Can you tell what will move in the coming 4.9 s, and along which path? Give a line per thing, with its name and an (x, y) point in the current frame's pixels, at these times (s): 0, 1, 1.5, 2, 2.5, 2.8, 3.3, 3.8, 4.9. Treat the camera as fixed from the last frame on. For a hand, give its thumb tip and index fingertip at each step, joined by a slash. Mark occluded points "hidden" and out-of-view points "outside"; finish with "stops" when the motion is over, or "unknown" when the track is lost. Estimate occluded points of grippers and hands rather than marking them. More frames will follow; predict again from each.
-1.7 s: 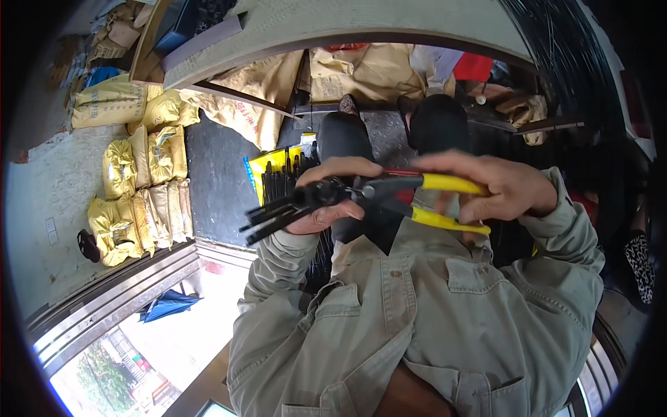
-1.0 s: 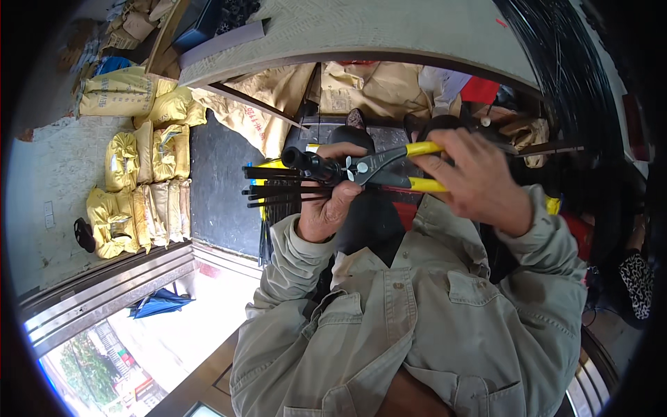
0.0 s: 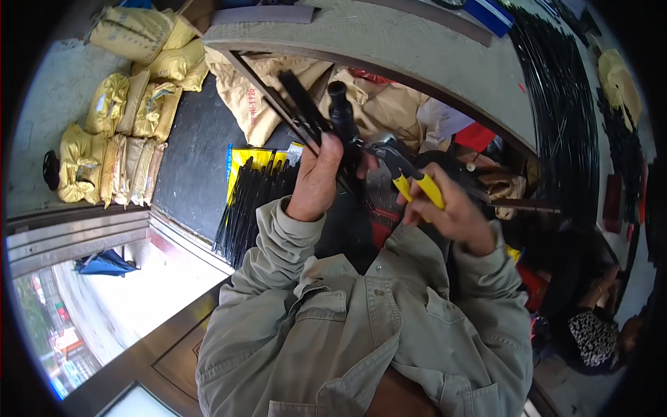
yellow-handled end-cutting pliers: (409, 175) (396, 159) (478, 5) outside outside (408, 91) (495, 174) (433, 187) (447, 176)
wired umbrella rib assembly with black runner: (333, 141) (326, 140) (332, 135) (325, 137) (309, 127) (336, 167) (357, 210) (322, 187) (332, 177)
left hand: (329, 133)/(364, 139) (310, 136)/(354, 136) (320, 128)/(347, 110) (320, 129)/(352, 126) (306, 123)/(341, 116) (341, 162)/(374, 153) (387, 218)/(397, 187) (314, 194)/(359, 169) (329, 184)/(363, 163)
right hand: (417, 196)/(421, 189) (406, 195)/(412, 180) (457, 29)/(456, 29) (449, 4)/(461, 2) (430, 39)/(432, 47) (376, 168)/(379, 157) (396, 212)/(402, 196) (431, 194)/(430, 181) (456, 179)/(453, 157)

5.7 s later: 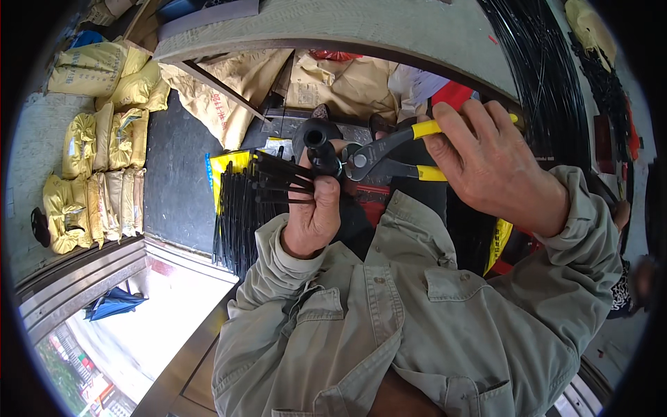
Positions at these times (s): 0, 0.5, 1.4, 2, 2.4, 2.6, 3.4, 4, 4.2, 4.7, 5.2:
yellow-handled end-cutting pliers: (412, 152) (393, 162) (436, 29) (448, 28) stops
wired umbrella rib assembly with black runner: (313, 175) (302, 169) (339, 166) (370, 134) (380, 125) (389, 135) (348, 113) (326, 109) (323, 106) (418, 87) (431, 82)
round black plastic notch cap: hidden hidden hidden hidden hidden hidden hidden hidden outside (426, 55) (451, 52)
left hand: (326, 177)/(346, 149) (302, 174)/(338, 146) (343, 151)/(336, 129) (378, 136)/(357, 98) (384, 140)/(378, 124) (389, 142)/(384, 129) (355, 119)/(346, 94) (340, 117)/(340, 97) (342, 115)/(334, 95) (435, 98)/(428, 74) (449, 91)/(441, 71)
right hand: (448, 153)/(442, 128) (430, 174)/(410, 155) (428, 60)/(437, 39) (364, 146)/(363, 131) (390, 137)/(382, 104) (402, 134)/(388, 103) (371, 90)/(358, 98) outside outside (448, 64)/(431, 47) (462, 63)/(461, 50)

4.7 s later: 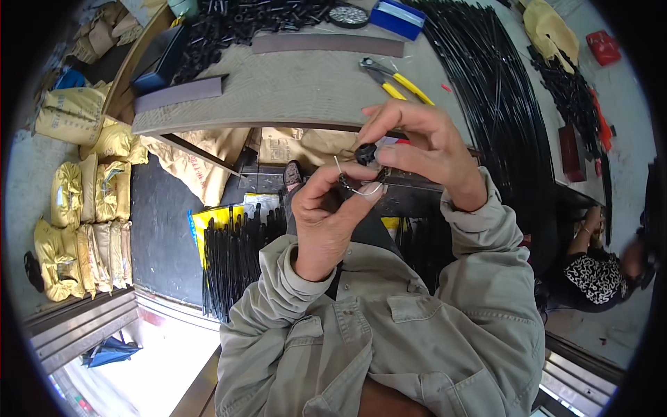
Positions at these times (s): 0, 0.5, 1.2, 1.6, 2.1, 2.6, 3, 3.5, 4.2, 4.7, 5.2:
wired umbrella rib assembly with black runner: (360, 186) (372, 177) (355, 191) (355, 197) (333, 215) (322, 259) (311, 253) (320, 248) (289, 257) (309, 255) (308, 257)
round black plastic notch cap: (366, 154) (387, 150) (364, 166) (354, 169) (319, 194) (310, 255) (301, 254) (303, 244) (268, 261) (292, 259) (291, 260)
left hand: (376, 193)/(368, 172) (390, 181)/(381, 165) (357, 194)/(340, 162) (355, 189)/(340, 159) (309, 207)/(305, 183) (298, 267)/(310, 243) (293, 265)/(297, 246) (294, 251)/(292, 231) (278, 276)/(265, 234) (306, 260)/(289, 229) (306, 268)/(297, 237)
right hand: (386, 161)/(371, 142) (396, 162)/(398, 144) (379, 172)/(375, 162) (363, 183)/(371, 159) (331, 225)/(333, 201) (329, 267)/(328, 240) (311, 266)/(311, 242) (314, 254)/(322, 235) (303, 252)/(302, 241) (315, 245)/(309, 236) (316, 250)/(309, 241)

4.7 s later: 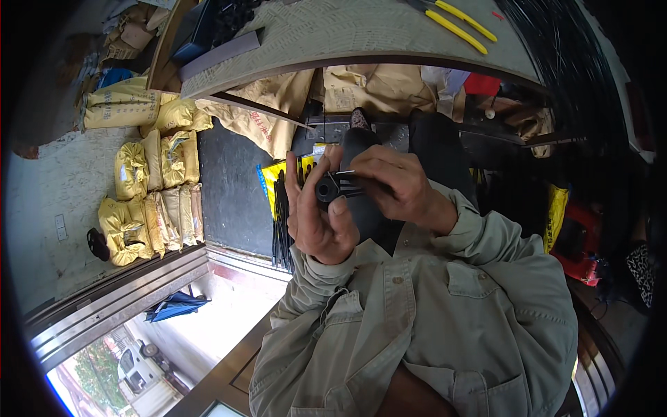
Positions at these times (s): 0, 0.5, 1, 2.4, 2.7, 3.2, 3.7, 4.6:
yellow-handled end-cutting pliers: (448, 18) (448, 18) (437, 10) (401, 110) (389, 138) (399, 174) (412, 193) (414, 179)
wired umbrella rib assembly with black runner: (350, 188) (350, 191) (346, 182) (338, 163) (329, 171) (333, 185) (350, 200) (355, 193)
round black plastic notch cap: (326, 190) (327, 191) (336, 173) (330, 156) (321, 164) (325, 182) (342, 198) (347, 191)
left hand: (341, 191)/(325, 157) (342, 199)/(334, 167) (328, 192)/(358, 162) (303, 163)/(356, 149) (305, 176)/(345, 154) (322, 182)/(336, 147) (381, 230)/(368, 165) (388, 216)/(372, 165)
right hand: (362, 180)/(353, 168) (365, 185)/(353, 174) (439, 30)/(456, 22) (420, 79)/(403, 76) (412, 104)/(395, 100) (425, 178)/(409, 154) (444, 208)/(427, 168) (449, 189)/(434, 162)

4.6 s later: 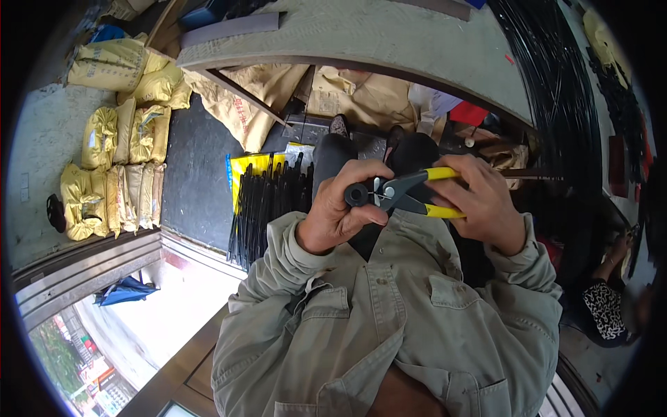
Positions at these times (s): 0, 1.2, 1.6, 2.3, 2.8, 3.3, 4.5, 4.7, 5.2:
yellow-handled end-cutting pliers: (422, 193) outside outside (432, 147) (440, 187) (372, 161) (396, 178) (415, 199) (408, 187)
wired umbrella rib assembly with black runner: (363, 198) (332, 145) (323, 146) (352, 194) (351, 214) (313, 189) (327, 185) (331, 199) (334, 186)
round black plastic notch cap: (355, 195) (327, 144) (317, 145) (346, 188) (345, 208) (304, 184) (321, 179) (323, 193) (328, 179)
left hand: (391, 224)/(385, 173) (312, 146)/(356, 137) (303, 147)/(347, 138) (319, 197)/(366, 172) (320, 225)/(364, 187) (286, 195)/(333, 171) (303, 190)/(346, 155) (302, 208)/(358, 179) (322, 191)/(358, 171)
right hand: (443, 207)/(437, 180) outside outside (365, 194)/(372, 183) (362, 214)/(369, 200) (360, 184)/(353, 163) (425, 191)/(414, 176) (444, 232)/(425, 223) (439, 204)/(421, 200)

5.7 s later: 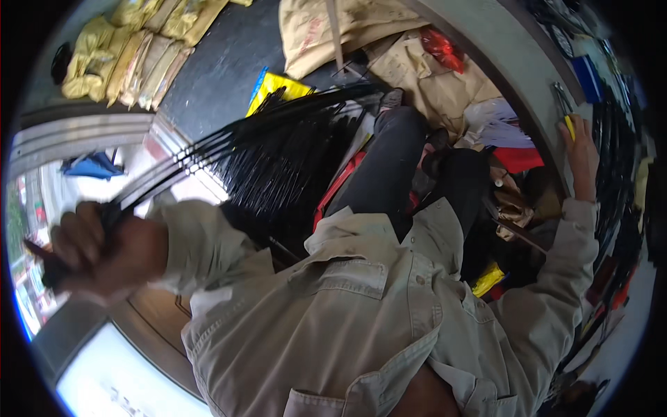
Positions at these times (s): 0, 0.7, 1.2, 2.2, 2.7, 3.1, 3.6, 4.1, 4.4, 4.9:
wired umbrella rib assembly with black runner: (208, 151) (350, 146) hidden hidden hidden hidden hidden hidden hidden hidden
bunch of loose black umbrella ribs: hidden hidden (596, 181) hidden (640, 139) hidden (615, 114) (616, 120) (615, 116) (602, 85)
left hand: (56, 299)/(33, 239) (372, 112)/(365, 82) (528, 190)/(550, 184) (585, 207)/(601, 190) (534, 244)/(546, 240) unknown
right hand: (564, 125)/(570, 116) (594, 174)/(607, 187) (595, 178)/(596, 181) unknown

